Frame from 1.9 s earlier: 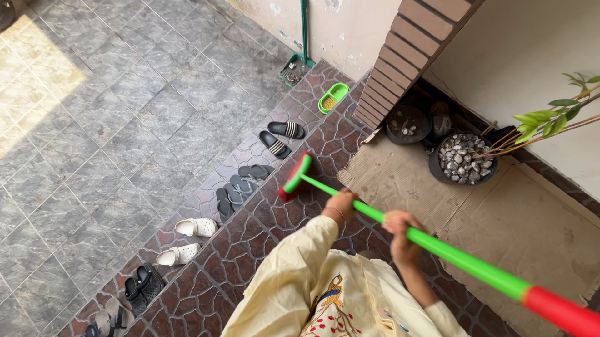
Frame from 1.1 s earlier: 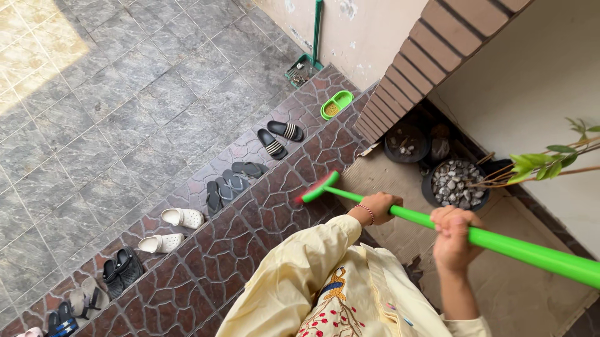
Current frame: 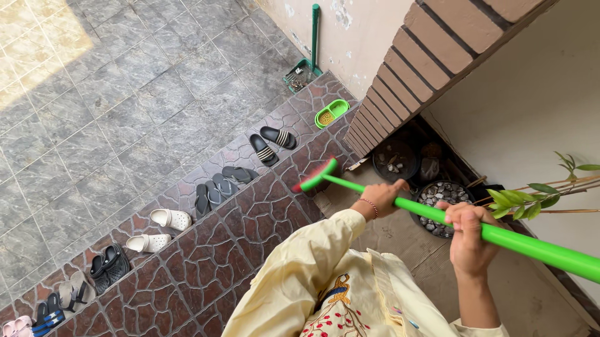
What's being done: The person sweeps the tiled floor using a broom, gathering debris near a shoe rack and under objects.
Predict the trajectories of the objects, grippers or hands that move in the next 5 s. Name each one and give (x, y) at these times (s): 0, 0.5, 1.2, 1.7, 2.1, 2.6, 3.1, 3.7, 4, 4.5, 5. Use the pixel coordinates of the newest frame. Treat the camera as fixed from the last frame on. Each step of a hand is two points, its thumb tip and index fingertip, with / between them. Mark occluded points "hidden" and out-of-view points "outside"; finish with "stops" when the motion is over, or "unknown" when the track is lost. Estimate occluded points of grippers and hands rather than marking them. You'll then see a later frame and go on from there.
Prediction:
green and red broom: (420, 210) (385, 207) (342, 216) (287, 277) (277, 291) (289, 281) (287, 193) (273, 172) (269, 195) (297, 285) (213, 243)
left hand: (401, 206)/(403, 188) (371, 195)/(373, 191) (333, 219)/(324, 217) (292, 285)/(286, 288) (286, 297)/(280, 298) (298, 283)/(290, 283) (292, 200)/(289, 195) (278, 165)/(275, 166) (278, 201)/(278, 207) (307, 292)/(301, 297) (229, 227)/(229, 228)
right hand: (468, 212)/(458, 225) (405, 221)/(397, 223) (362, 213)/(366, 220) (274, 266)/(284, 267) (260, 284)/(275, 284) (277, 275)/(293, 273) (270, 186)/(284, 189) (276, 190)/(282, 178) (253, 163)/(277, 158) (292, 281)/(295, 279) (173, 273)/(193, 254)

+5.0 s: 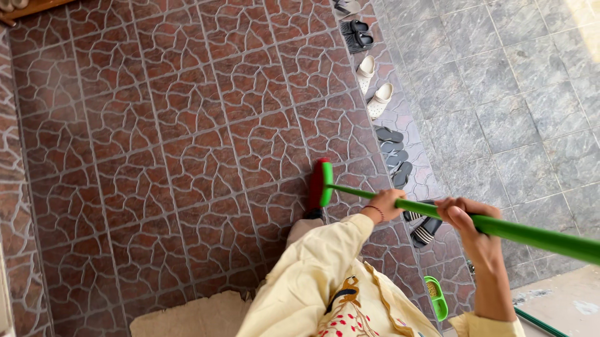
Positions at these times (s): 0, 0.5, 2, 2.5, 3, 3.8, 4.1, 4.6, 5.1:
green and red broom: (420, 208) (425, 184) (419, 112) (425, 107) (391, 119) (401, 117) (399, 120) (450, 67) (427, 34)
left hand: (406, 205)/(404, 203) (427, 185)/(424, 184) (410, 119)/(412, 117) (408, 129)/(400, 129) (370, 131)/(368, 132) (434, 92)/(429, 93) (377, 133)/(377, 133) (442, 83)/(443, 81) (408, 56)/(406, 48)
right hand: (451, 207)/(457, 226) (418, 189)/(424, 194) (460, 81)/(469, 103) (505, 49)/(494, 76) (417, 92)/(410, 100) (546, 18)/(540, 49) (434, 96)/(448, 106) (468, 41)/(479, 51) outside

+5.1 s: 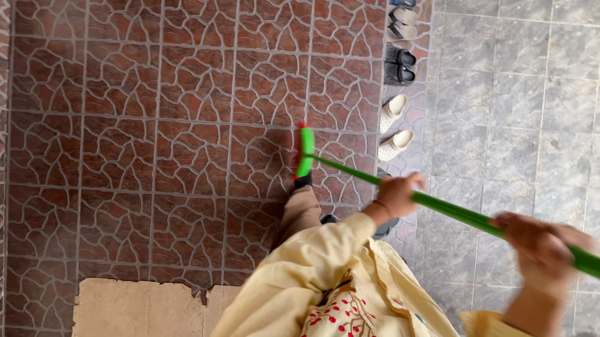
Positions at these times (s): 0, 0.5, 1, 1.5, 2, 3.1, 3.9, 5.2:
green and red broom: (446, 208) (357, 169) (430, 160) (394, 157) (402, 135) (383, 103) (494, 58) (478, 15)
left hand: (422, 196)/(424, 186) (339, 163)/(339, 162) (426, 157)/(419, 159) (367, 167)/(363, 160) (374, 141)/(376, 137) (356, 113)/(348, 114) (475, 79)/(469, 78) (452, 42)/(446, 44)
right hand: (559, 249)/(543, 265) (385, 165)/(383, 178) (451, 161)/(444, 162) (472, 149)/(459, 165) (444, 118)/(437, 129) (421, 84)/(411, 90) (551, 3)/(554, 33) outside

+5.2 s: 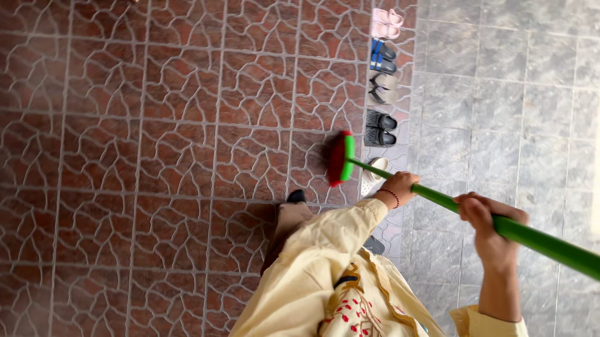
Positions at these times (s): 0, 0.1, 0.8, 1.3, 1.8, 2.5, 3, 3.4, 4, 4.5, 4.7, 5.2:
green and red broom: (437, 198) (434, 194) (352, 181) (401, 163) (467, 136) (395, 134) (475, 108) (451, 82) (387, 64) (425, 29) (422, 24) (341, 62)
left hand: (419, 188)/(413, 188) (423, 186)/(419, 187) (334, 186)/(324, 183) (374, 159)/(375, 158) (437, 143)/(435, 137) (368, 137)/(363, 138) (457, 119)/(460, 112) (412, 93)/(409, 92) (357, 80)/(355, 81) (403, 56)/(400, 53) (402, 50)/(398, 45) (327, 77)/(322, 72)
right hand: (472, 200)/(462, 205) (455, 196)/(449, 198) (405, 178)/(395, 184) (445, 155)/(436, 171) (538, 122)/(528, 142) (438, 118)/(429, 120) (513, 87)/(519, 106) (532, 52)/(524, 72) (431, 27)/(425, 39) outside outside/(465, 1) (376, 33)/(371, 42)

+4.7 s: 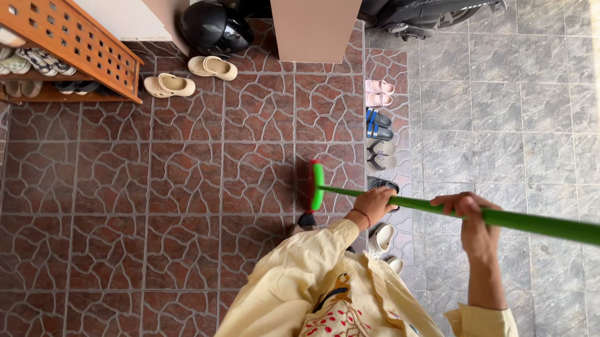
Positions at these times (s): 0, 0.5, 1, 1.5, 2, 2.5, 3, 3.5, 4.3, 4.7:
green and red broom: (414, 204) (338, 211) (434, 173) (451, 164) (407, 163) (490, 138) (397, 134) (418, 110) (353, 100) (384, 92)
left hand: (397, 207)/(393, 200) (325, 209)/(320, 204) (417, 177)/(413, 170) (428, 175)/(417, 171) (391, 172)/(385, 167) (475, 151)/(463, 147) (379, 146)/(369, 146) (396, 121)/(394, 120) (336, 115)/(327, 115) (361, 104)/(358, 105)
right hand: (466, 197)/(455, 216) (370, 203)/(366, 212) (470, 162)/(460, 172) (512, 146)/(497, 159) (455, 148)/(440, 154) (530, 118)/(520, 127) (445, 118)/(435, 125) (451, 93)/(445, 97) (383, 76)/(376, 81) (414, 65)/(408, 67)

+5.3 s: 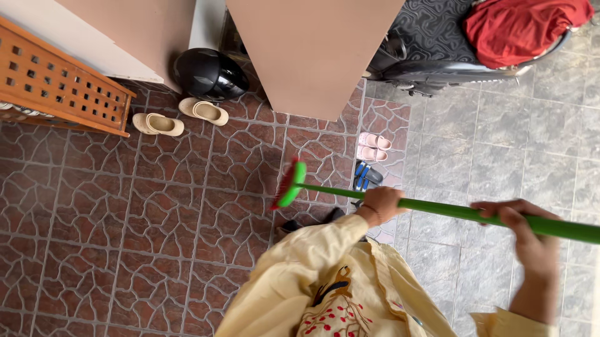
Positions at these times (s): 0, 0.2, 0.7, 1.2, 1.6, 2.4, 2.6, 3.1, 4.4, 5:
green and red broom: (437, 209) (374, 200) (415, 192) (458, 182) (363, 167) (454, 168) (470, 171) (416, 190) (464, 228) (464, 244)
left hand: (408, 210)/(396, 204) (353, 201)/(343, 199) (391, 180)/(388, 181) (428, 177)/(420, 174) (342, 158)/(340, 158) (436, 165)/(433, 166) (440, 167)/(437, 167) (394, 179)/(393, 180) (435, 212)/(433, 213) (432, 226)/(428, 227)
right hand: (502, 207)/(489, 215) (419, 199)/(407, 203) (450, 199)/(444, 201) (517, 182)/(504, 191) (395, 169)/(389, 176) (493, 161)/(488, 157) (536, 165)/(521, 169) (450, 198)/(444, 195) (512, 238)/(504, 233) (529, 262)/(517, 258)

